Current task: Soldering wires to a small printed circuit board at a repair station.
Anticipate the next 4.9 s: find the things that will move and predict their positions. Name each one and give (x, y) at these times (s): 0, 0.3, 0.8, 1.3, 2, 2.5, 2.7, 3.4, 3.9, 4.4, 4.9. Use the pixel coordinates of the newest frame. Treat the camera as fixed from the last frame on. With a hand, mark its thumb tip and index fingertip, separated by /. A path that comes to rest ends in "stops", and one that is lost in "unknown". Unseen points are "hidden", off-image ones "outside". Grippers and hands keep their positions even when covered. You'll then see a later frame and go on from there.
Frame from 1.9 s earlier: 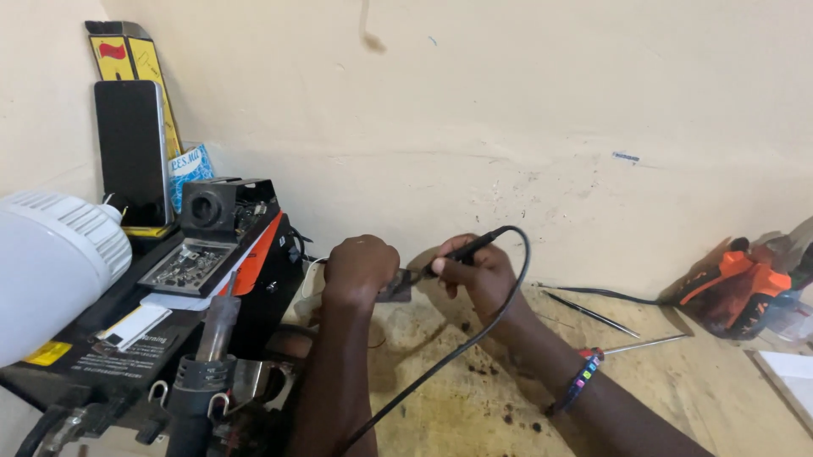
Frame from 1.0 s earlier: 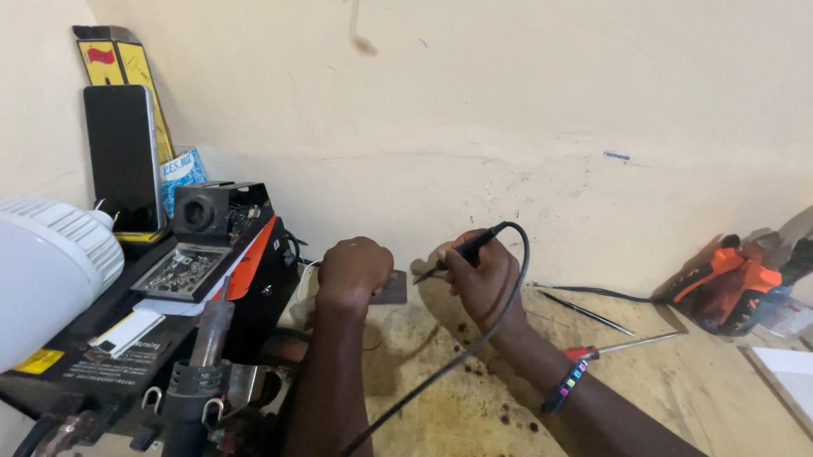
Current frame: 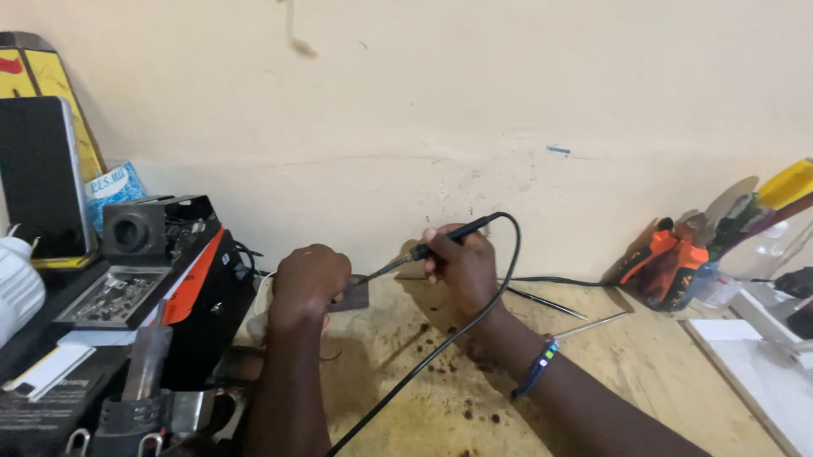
black corded soldering iron: (422, 251) (420, 251) (524, 203) (533, 241) (536, 240) (537, 243) (535, 244) (537, 247) (529, 253) (530, 240) (528, 244)
small round green circuit board: hidden hidden (463, 306) (463, 306) (465, 288) (455, 272) (452, 271) (454, 269) (453, 270) (450, 280) (456, 302)
left hand: (333, 287)/(332, 306) (340, 281)/(342, 303) (436, 253)/(428, 280) (450, 285)/(462, 283) (460, 284)/(463, 281) (449, 275)/(450, 270) (445, 271)/(444, 264) (446, 269)/(448, 261) (448, 269)/(450, 263) (441, 275)/(447, 269) (447, 294)/(460, 296)
right hand: (424, 236)/(430, 239) (406, 248)/(410, 248) (535, 173)/(535, 179) (540, 222)/(541, 226) (518, 234)/(533, 231) (518, 238)/(532, 237) (517, 240)/(529, 239) (518, 246)/(530, 242) (509, 255)/(521, 247) (520, 242)/(530, 231) (507, 248)/(525, 234)

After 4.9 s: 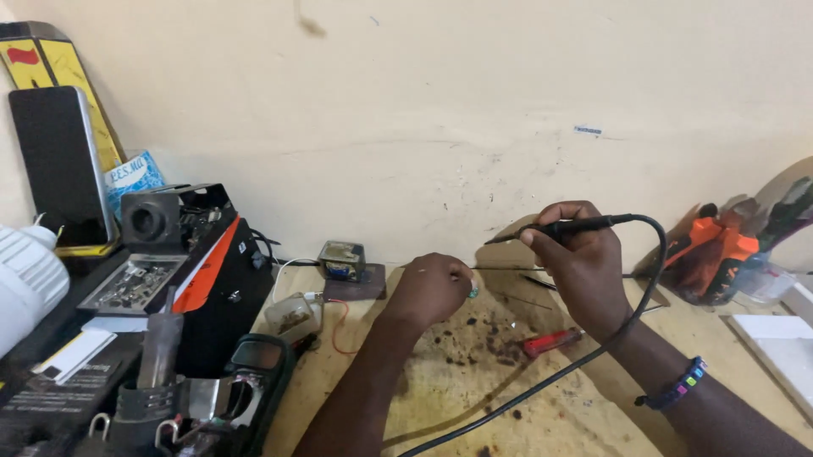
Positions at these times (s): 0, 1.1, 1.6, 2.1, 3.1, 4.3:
black corded soldering iron: (549, 230) (537, 241) (540, 240) (539, 242) (552, 251) (545, 258)
small coil of solder wire: hidden hidden hidden (426, 238) (443, 278) (450, 284)
left hand: (463, 282)/(476, 284) (325, 319)/(324, 325) (328, 302)/(314, 307) (421, 222)/(421, 225) (457, 277)/(461, 279) (465, 287)/(471, 284)
right hand: (526, 234)/(546, 220) (520, 239)/(534, 230) (520, 239)/(535, 229) (521, 242)/(535, 234) (538, 249)/(550, 241) (529, 262)/(538, 253)

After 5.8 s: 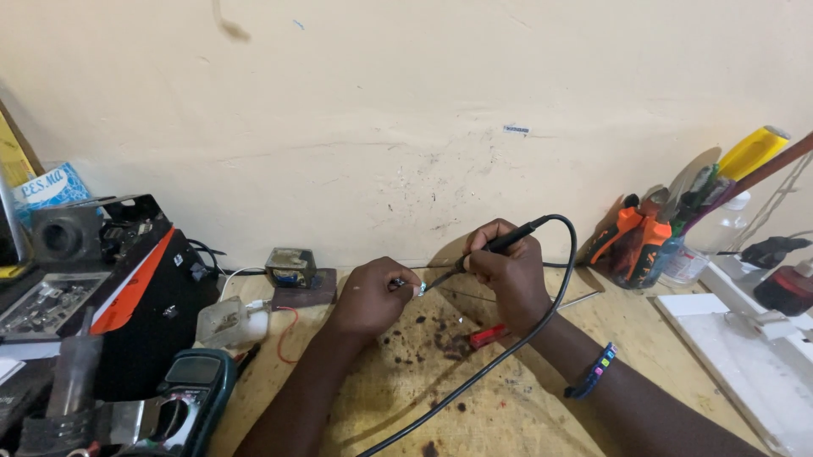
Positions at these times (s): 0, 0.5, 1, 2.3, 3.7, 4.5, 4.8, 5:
black corded soldering iron: (480, 254) (481, 251) (484, 249) (457, 260) (475, 236) (473, 237) (478, 236) (483, 235)
small coil of solder wire: (398, 283) (396, 281) (391, 276) (404, 251) (379, 263) stops
left hand: (411, 282)/(420, 277) (410, 281)/(417, 274) (402, 277)/(411, 268) (417, 263)/(412, 239) (390, 262)/(392, 264) (391, 264)/(392, 264) (390, 261)/(392, 263) (386, 267)/(378, 260)
right hand: (467, 260)/(472, 249) (470, 253)/(477, 244) (472, 251)/(479, 242) (441, 255)/(435, 255) (465, 231)/(473, 227) (463, 234)/(472, 230) (469, 232)/(476, 228) (477, 229)/(483, 225)

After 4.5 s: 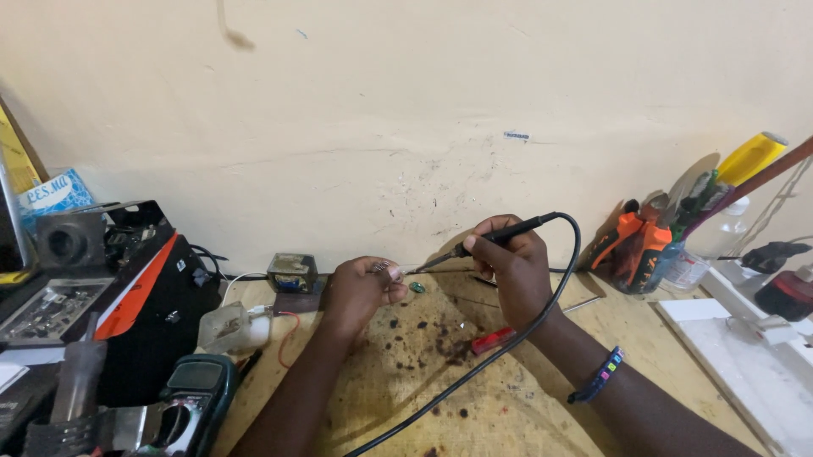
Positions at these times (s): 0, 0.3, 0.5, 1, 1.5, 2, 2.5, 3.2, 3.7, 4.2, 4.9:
black corded soldering iron: (475, 242) (480, 242) (485, 241) (495, 241) (494, 240) (470, 244) (444, 267) (443, 267) (459, 255) (477, 246) (442, 267)
small round green circuit board: (417, 287) (417, 287) (417, 287) (417, 286) (418, 290) (377, 293) stops
small coil of solder wire: (381, 269) (378, 265) (380, 271) (375, 268) (370, 264) (365, 261) (372, 273) (374, 273) (375, 270) (374, 268) (375, 274)
left hand: (393, 270)/(394, 270) (392, 267)/(394, 268) (388, 272)/(380, 265) (416, 293)/(413, 280) (424, 294)/(416, 291) (368, 260)/(374, 261) (370, 270)/(375, 269) (371, 268)/(374, 268) (370, 264)/(377, 262) (373, 267)/(377, 266) (370, 268)/(374, 270)
right hand: (465, 240)/(473, 236) (471, 238)/(478, 234) (478, 235)/(485, 231) (503, 221)/(506, 227) (503, 218)/(510, 230) (475, 232)/(482, 231) (436, 261)/(446, 255) (435, 264)/(444, 257) (467, 235)/(474, 241) (485, 226)/(492, 238) (431, 268)/(440, 253)

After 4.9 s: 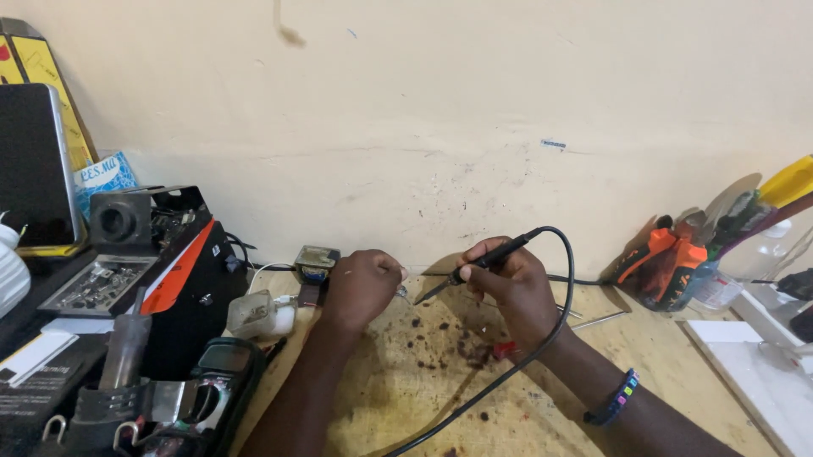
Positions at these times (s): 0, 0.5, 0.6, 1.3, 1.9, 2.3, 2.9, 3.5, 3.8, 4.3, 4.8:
black corded soldering iron: (470, 268) (466, 270) (466, 270) (489, 256) (510, 244) (510, 245) (501, 250) (506, 249) (510, 249) (502, 251) (496, 253)
small round green circuit board: (401, 291) (401, 291) (401, 291) (401, 291) (401, 291) (422, 273) (427, 278) (405, 264) (426, 275) (429, 281) (427, 283)
left hand: (396, 265)/(399, 267) (396, 266)/(398, 269) (397, 266)/(398, 269) (397, 267)/(401, 267) (403, 268)/(409, 262) (415, 271)/(415, 265) (418, 272)/(428, 265) (397, 265)/(406, 257) (417, 272)/(423, 264) (419, 278)/(428, 273) (419, 281)/(429, 273)
right hand: (460, 269)/(469, 254) (457, 270)/(464, 257) (458, 269)/(464, 257) (489, 246)/(497, 243) (524, 230)/(533, 234) (515, 234)/(524, 230) (499, 242)/(509, 236) (503, 241)/(512, 237) (508, 240)/(518, 235) (496, 246)/(508, 239) (488, 252)/(501, 243)

